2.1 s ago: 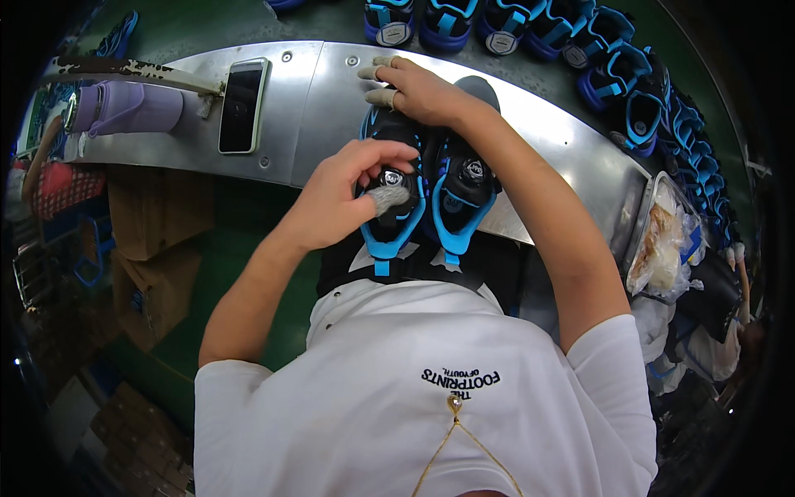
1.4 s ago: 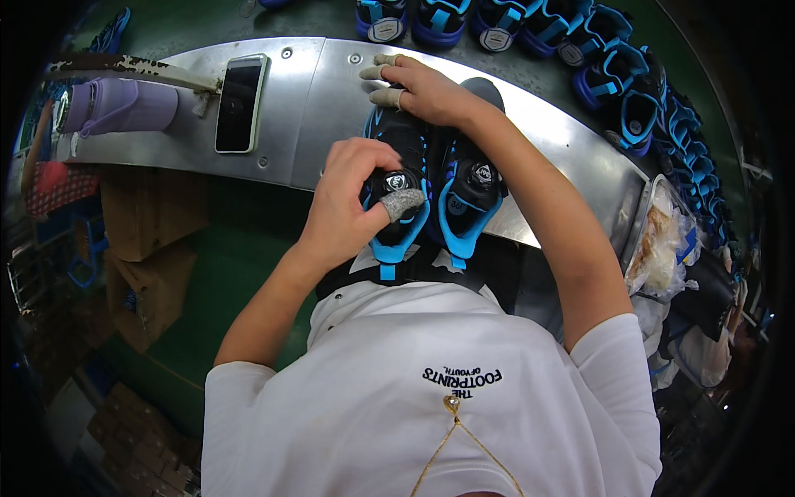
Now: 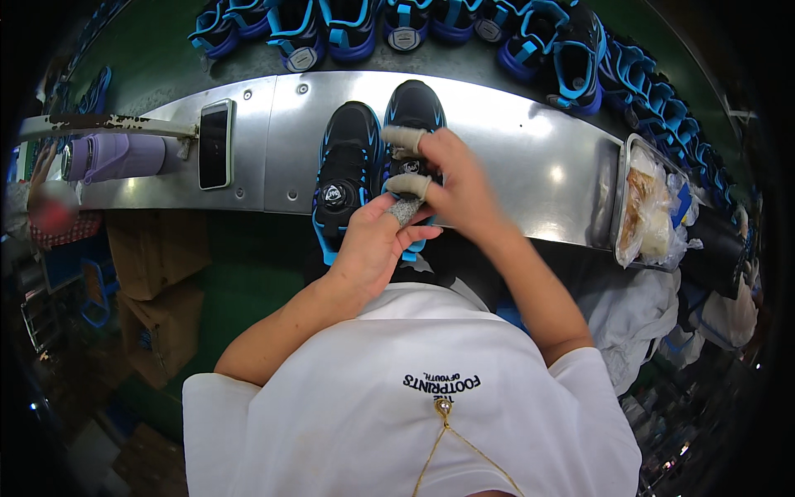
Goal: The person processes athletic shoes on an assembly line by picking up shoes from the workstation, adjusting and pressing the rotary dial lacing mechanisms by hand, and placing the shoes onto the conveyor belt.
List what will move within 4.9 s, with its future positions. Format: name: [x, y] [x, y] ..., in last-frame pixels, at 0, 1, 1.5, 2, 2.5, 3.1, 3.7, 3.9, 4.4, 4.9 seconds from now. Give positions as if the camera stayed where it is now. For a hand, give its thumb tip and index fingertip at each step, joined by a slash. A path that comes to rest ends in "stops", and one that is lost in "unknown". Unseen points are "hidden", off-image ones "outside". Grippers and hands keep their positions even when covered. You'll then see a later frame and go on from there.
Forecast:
black and blue sneaker: [347, 176] [347, 176] [347, 176] [336, 171] [197, 122] outside [210, 22] stops
black and blue sneaker: [414, 155] [417, 166] [409, 167] [408, 161] [282, 128] outside outside stops
black and blue sneaker: [296, 31] [296, 31] [296, 31] [296, 31] outside [568, 172] [587, 151] stops
black and blue sneaker: [352, 27] [352, 27] [352, 27] [352, 27] [325, 7] [609, 201] [626, 210] [619, 207] stops
black and blue sneaker: [406, 21] [406, 21] [406, 21] [406, 21] [406, 21] [406, 21] [333, 118] [341, 156] [338, 185] [337, 178]
black and blue sneaker: [457, 20] [457, 20] [457, 20] [457, 20] [457, 20] [457, 20] [408, 115] [400, 151] [395, 171] [398, 160]
left hand: [412, 203]/[426, 192] [401, 190]/[399, 166] [387, 180]/[417, 164] [410, 264]/[421, 225] [275, 216]/[256, 188] outside [392, 195]/[391, 164] [389, 234]/[398, 197] [346, 200]/[372, 167] [363, 206]/[371, 201]
right hand: [402, 180]/[393, 140] [404, 204]/[404, 127] [401, 175]/[405, 122] [330, 37]/[354, 4] outside/[339, 2] [557, 229]/[579, 222] [571, 215]/[598, 157] [422, 164]/[391, 118] [428, 159]/[411, 109] [441, 189]/[407, 155]

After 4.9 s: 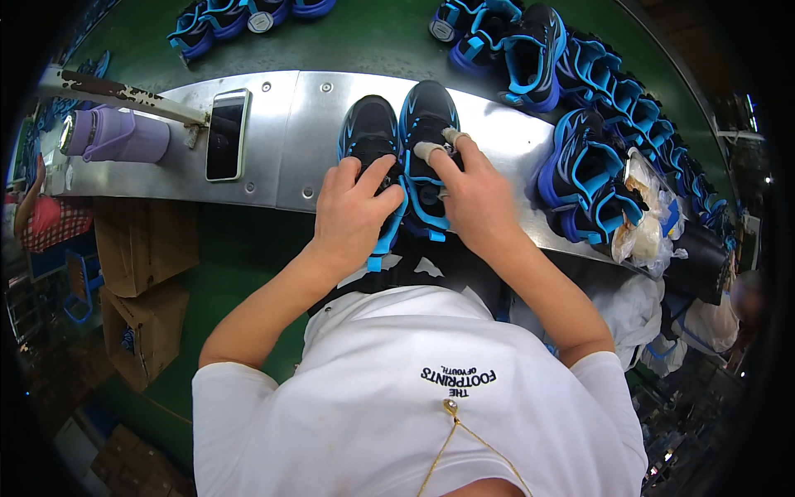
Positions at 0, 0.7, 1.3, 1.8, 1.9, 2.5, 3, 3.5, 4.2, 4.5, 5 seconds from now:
black and blue sneaker: [575, 162] [575, 162] [575, 162] [575, 162] [575, 162] [575, 162] [575, 162] [575, 162] [565, 174] [558, 169] [578, 156]
black and blue sneaker: [370, 168] [375, 175] [375, 184] [380, 188] [383, 190] [381, 189] [379, 169] [379, 169] [379, 169] [380, 188] [378, 188]
black and blue sneaker: [430, 155] [438, 159] [444, 160] [440, 157] [444, 160] [440, 158] [439, 153] [445, 146] [441, 167] stops
left hand: [381, 201]/[389, 196] [375, 224]/[388, 181] [372, 202]/[377, 181] [375, 205]/[380, 168] [390, 210]/[394, 174] [385, 214]/[395, 177] [421, 240]/[441, 209] [441, 207]/[458, 195] [417, 218]/[418, 192] [382, 229]/[391, 194] [371, 203]/[376, 175]
right hand: [452, 190]/[426, 155] [448, 174]/[438, 136] [432, 182]/[414, 168] [444, 177]/[419, 136] [444, 184]/[420, 138] [442, 176]/[423, 133] [446, 185]/[422, 147] [448, 181]/[426, 145] [552, 110]/[563, 90] [541, 140]/[538, 127] [385, 121]/[374, 100]

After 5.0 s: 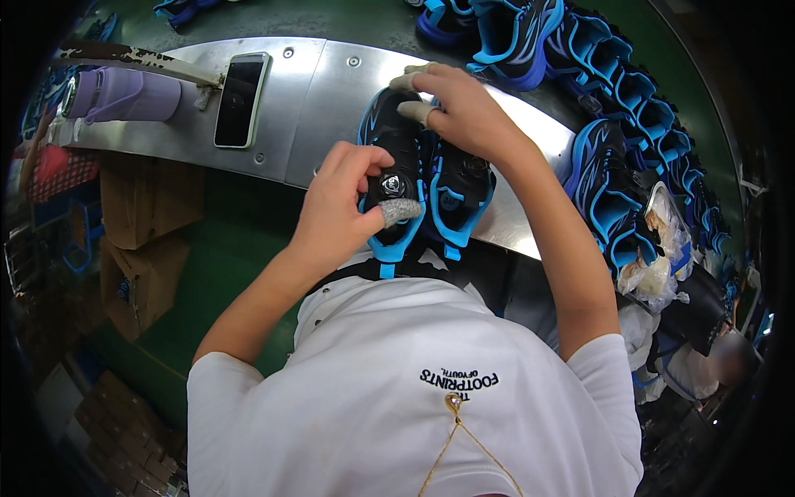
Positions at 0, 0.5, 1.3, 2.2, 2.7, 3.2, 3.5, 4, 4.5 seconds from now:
black and blue sneaker: [393, 180] [392, 183] [405, 165] outside outside stops
black and blue sneaker: [460, 180] [460, 180] [472, 165] outside outside stops
black and blue sneaker: outside outside outside outside outside outside outside outside [462, 103]
black and blue sneaker: [445, 24] [445, 24] [445, 24] [445, 24] outside outside [568, 22] [583, 54] [498, 180]
black and blue sneaker: [515, 40] [515, 40] [515, 40] [505, 4] outside outside [601, 39] [643, 59] [611, 81]
left hand: [382, 195]/[392, 166] [393, 207]/[405, 185] [405, 294]/[465, 243] outside [410, 6]/outside outside [542, 16]/[539, 14] [516, 31]/[515, 27] [446, 212]/[468, 193]
right hand: [410, 106]/[402, 82] [395, 119]/[379, 91] [477, 190]/[464, 147] [471, 68]/[457, 24] [489, 29]/[501, 17] [488, 48]/[505, 25] [591, 83]/[600, 65] [618, 86]/[631, 63] [477, 260]/[478, 236]

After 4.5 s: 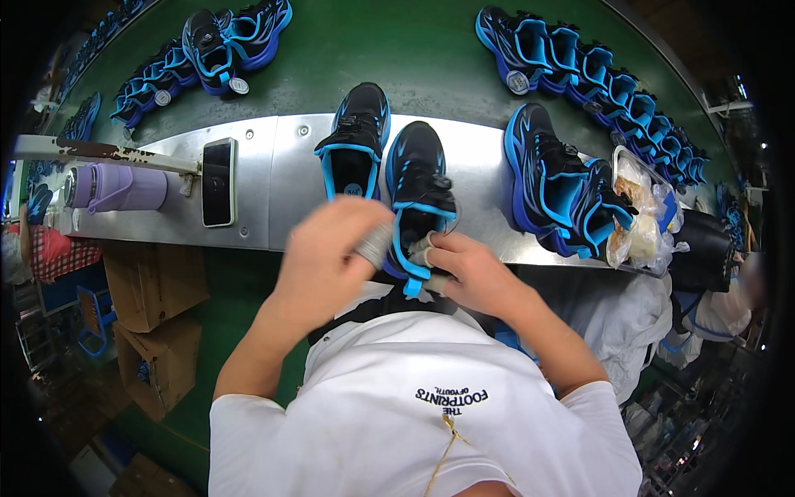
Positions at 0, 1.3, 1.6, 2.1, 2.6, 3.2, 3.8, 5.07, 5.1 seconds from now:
black and blue sneaker: [355, 143] [378, 159] [376, 171] [366, 179] stops
black and blue sneaker: [419, 199] [415, 223] [419, 224] [435, 219] [448, 211] [452, 220] [447, 216] [433, 219] [429, 230]
left hand: [370, 240]/[384, 218] [383, 201]/[397, 184] [358, 212]/[386, 173] [411, 242]/[411, 223] [409, 225]/[413, 210] [431, 234]/[433, 241] [425, 240]/[429, 247] [356, 237]/[353, 221] [336, 227]/[333, 209]
right hand: [432, 279]/[425, 256] [427, 253]/[407, 216] [426, 246]/[406, 205] [454, 221]/[442, 182] [441, 242]/[433, 212] [452, 223]/[438, 198] [450, 230]/[440, 203] [434, 180]/[420, 166] [438, 161]/[422, 145]

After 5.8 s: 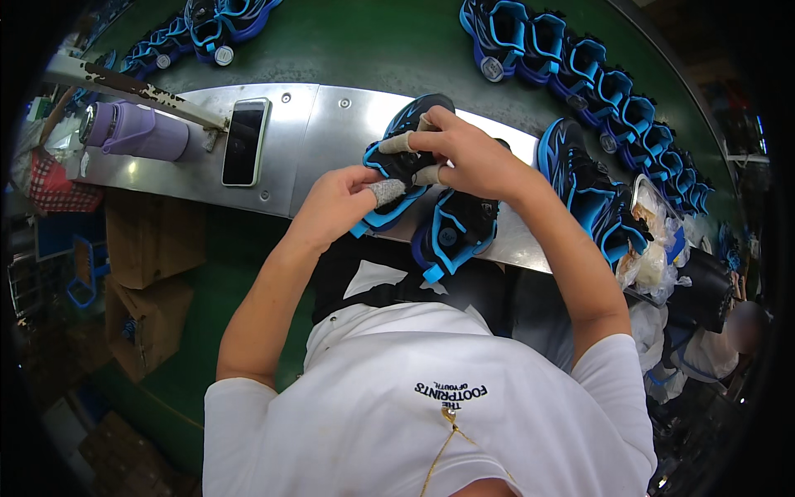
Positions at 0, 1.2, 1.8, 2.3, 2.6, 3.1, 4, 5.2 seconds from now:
black and blue sneaker: [400, 162] [429, 189] [429, 189] [436, 198] [416, 194] stops
black and blue sneaker: [462, 224] [472, 210] stops
left hand: [393, 189]/[394, 190] [390, 217]/[383, 212] [424, 228]/[436, 217] [419, 197]/[429, 185] [403, 185]/[420, 176] [453, 243]/[465, 247] [461, 239]/[471, 246] [453, 248]/[463, 253]
right hand: [426, 176]/[389, 143] [485, 231]/[466, 206] [476, 239]/[470, 207] [473, 223]/[475, 199] [462, 231]/[462, 201] [482, 234]/[474, 201] [483, 230]/[468, 200] [469, 228]/[473, 198]

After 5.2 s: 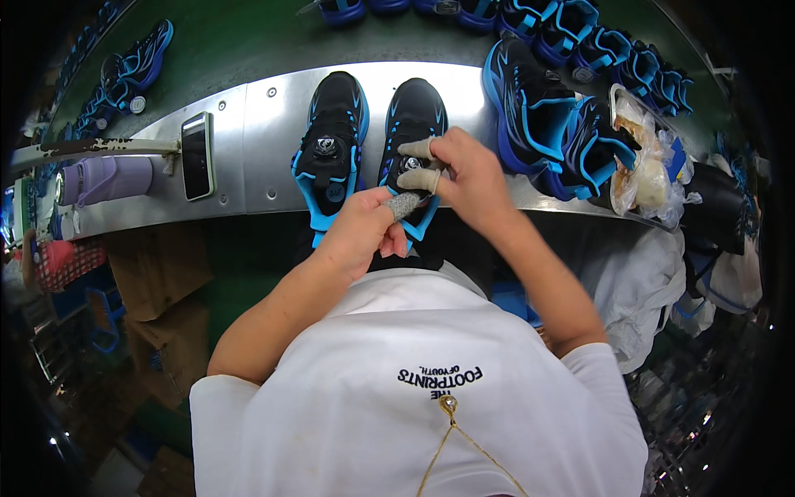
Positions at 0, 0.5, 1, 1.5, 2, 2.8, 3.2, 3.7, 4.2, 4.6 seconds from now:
black and blue sneaker: [330, 152] [330, 152] [330, 152] [336, 165] [339, 167] [341, 169] [341, 167] [336, 147] [280, 94] [193, 12]
black and blue sneaker: [412, 159] [413, 158] [410, 157] [414, 167] [414, 167] [414, 167] [414, 167] [419, 158] [367, 124] [237, 4]
black and blue sneaker: [340, 10] [340, 10] [340, 10] [340, 10] [340, 10] [340, 10] [340, 10] [340, 10] outside outside
black and blue sneaker: [389, 6] [389, 6] [389, 6] [389, 6] [389, 6] [389, 6] [389, 6] [389, 6] outside outside
left hand: [404, 202]/[419, 205] [400, 202]/[416, 204] [405, 203]/[423, 211] [338, 178]/[352, 145] [343, 171]/[348, 136] [344, 178]/[352, 148] [349, 180]/[346, 157] [403, 262]/[409, 227] [314, 135]/[328, 144] [217, 23]/[225, 24]
right hand: [413, 177]/[410, 144] [405, 181]/[407, 149] [407, 182]/[403, 155] [333, 99]/[325, 82] [319, 104]/[312, 91] [318, 110]/[313, 95] [321, 111]/[316, 95] [298, 24]/[308, 1] [335, 4]/outside outside

